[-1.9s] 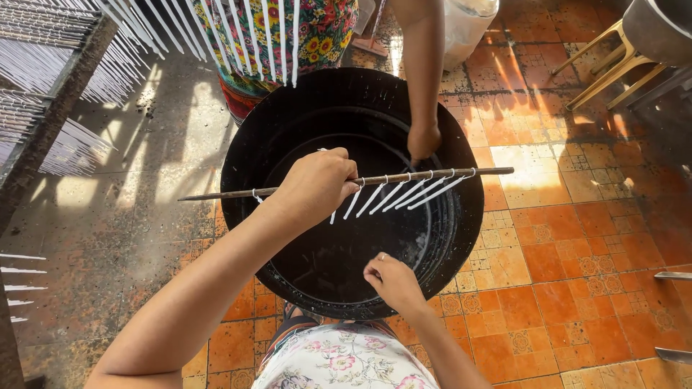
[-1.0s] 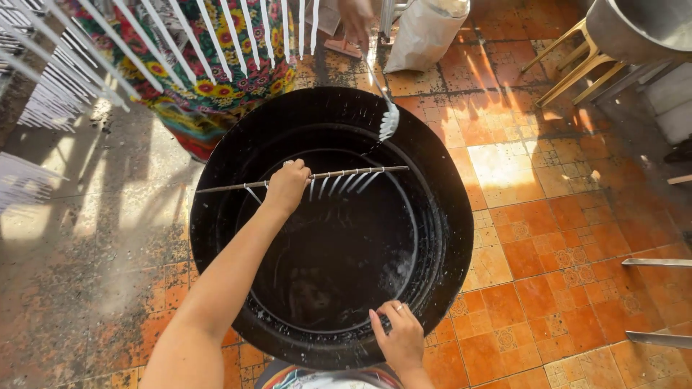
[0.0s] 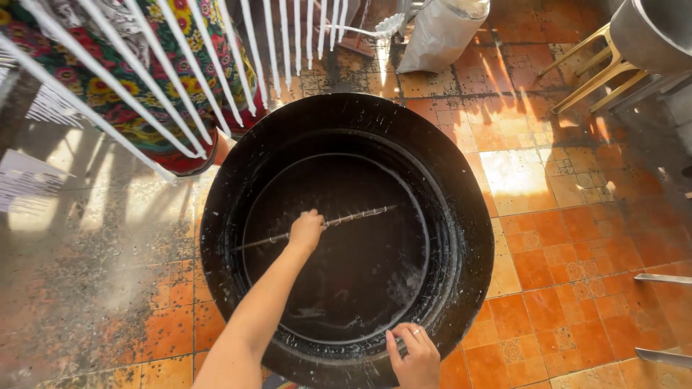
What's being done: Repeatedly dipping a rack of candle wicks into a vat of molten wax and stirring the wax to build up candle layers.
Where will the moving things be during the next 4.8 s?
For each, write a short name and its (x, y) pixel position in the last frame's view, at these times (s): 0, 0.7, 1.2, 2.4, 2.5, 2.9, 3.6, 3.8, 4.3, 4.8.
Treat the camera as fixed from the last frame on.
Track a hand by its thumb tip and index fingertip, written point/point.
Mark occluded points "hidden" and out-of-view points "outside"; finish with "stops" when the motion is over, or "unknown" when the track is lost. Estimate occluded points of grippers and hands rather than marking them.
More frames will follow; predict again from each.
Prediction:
wooden rod with short white candle wicks: (315, 227) (355, 249) (366, 277) (392, 288) (392, 288) (387, 306) (348, 228) (337, 190) (320, 213) (326, 236)
left hand: (325, 227)/(321, 228) (353, 241)/(349, 236) (366, 279)/(372, 277) (377, 282)/(376, 260) (393, 287)/(391, 262) (397, 305)/(395, 297) (341, 223)/(346, 233) (321, 191)/(334, 197) (322, 216)/(328, 213) (321, 240)/(327, 235)
right hand: (390, 332)/(393, 337) (461, 249)/(468, 230) (431, 280)/(427, 266) (467, 289)/(457, 275) (464, 290)/(456, 277) (443, 310)/(436, 301) (406, 325)/(402, 327) (393, 325)/(390, 313) (392, 318)/(395, 311) (389, 331)/(393, 321)

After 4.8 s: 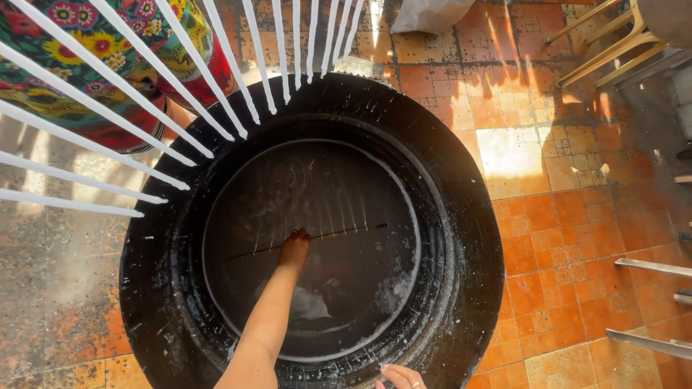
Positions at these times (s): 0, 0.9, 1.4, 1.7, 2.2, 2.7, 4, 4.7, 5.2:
wooden rod with short white candle wicks: (305, 240) (310, 262) outside outside outside outside (300, 274) (302, 279) outside
left hand: (299, 246)/(307, 239) (312, 257)/(306, 269) outside outside outside outside (303, 276)/(298, 278) (304, 279)/(299, 287) outside
right hand: (375, 381)/(381, 369) outside outside outside outside outside outside/(388, 388) outside/(382, 377) outside

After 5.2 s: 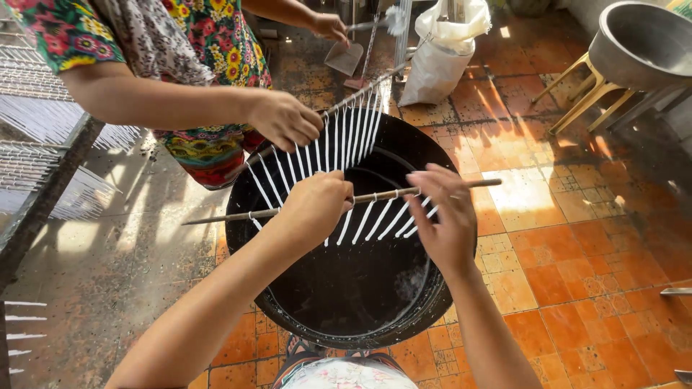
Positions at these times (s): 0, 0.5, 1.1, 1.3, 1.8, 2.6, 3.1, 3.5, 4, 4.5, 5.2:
wooden rod with short white candle wicks: (346, 204) (350, 204) (350, 209) (348, 211) (344, 212) (348, 230) (350, 237) (351, 246) stops
left hand: (348, 206)/(347, 201) (343, 211)/(340, 222) (349, 209)/(344, 214) (352, 207)/(343, 212) (358, 208)/(338, 214) (355, 231)/(352, 226) (362, 238)/(363, 227) (342, 317)/(336, 319) (329, 298)/(329, 293) stops
right hand: (406, 196)/(409, 178) (398, 239)/(453, 228) (399, 231)/(450, 219) (398, 237)/(451, 224) (450, 299)/(483, 276) (405, 233)/(398, 216) (382, 240)/(377, 227) (381, 250)/(375, 235) (381, 253)/(378, 239) stops

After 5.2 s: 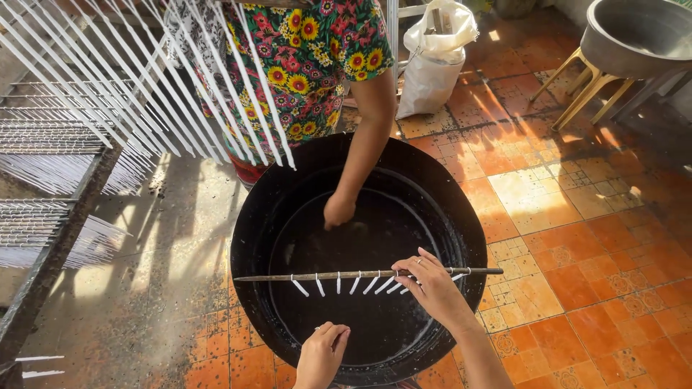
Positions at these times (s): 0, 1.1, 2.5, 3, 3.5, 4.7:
wooden rod with short white candle wicks: (368, 277) (370, 288) (357, 306) (349, 309) (334, 233) (341, 283)
left hand: (348, 335)/(347, 330) (359, 284)/(361, 281) (366, 307)/(362, 308) (359, 310)/(354, 310) (340, 231)/(338, 237) (343, 283)/(347, 284)
right hand: (397, 280)/(393, 270) (392, 290)/(390, 280) (388, 344)/(386, 345) (391, 341)/(398, 344) (393, 328)/(395, 332) unknown

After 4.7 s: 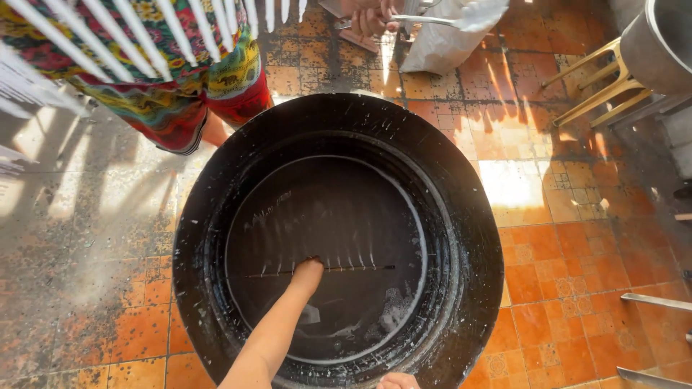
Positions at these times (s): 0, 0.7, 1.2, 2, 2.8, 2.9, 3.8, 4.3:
wooden rod with short white candle wicks: (310, 270) (317, 268) (343, 308) (368, 387) outside outside (360, 367) (324, 297)
left hand: (313, 270)/(316, 271) (321, 265)/(321, 268) (384, 293)/(362, 290) (390, 353)/(358, 326) outside/(377, 385) outside (379, 375)/(370, 359) (330, 294)/(323, 298)

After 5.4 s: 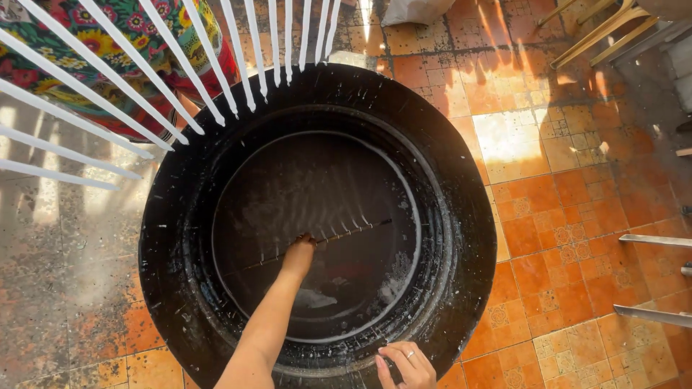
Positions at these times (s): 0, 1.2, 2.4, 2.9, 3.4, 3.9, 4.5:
wooden rod with short white candle wicks: (314, 244) (318, 298) outside (325, 373) outside outside outside
left hand: (305, 250)/(311, 246) (332, 296)/(325, 293) outside/(339, 381) (342, 371)/(331, 367) outside outside outside
right hand: (378, 354)/(379, 355) (375, 370)/(378, 349) (373, 376)/(374, 356) (371, 382)/(369, 360) (340, 354)/(340, 314) (343, 345)/(340, 310) (346, 350)/(342, 316)

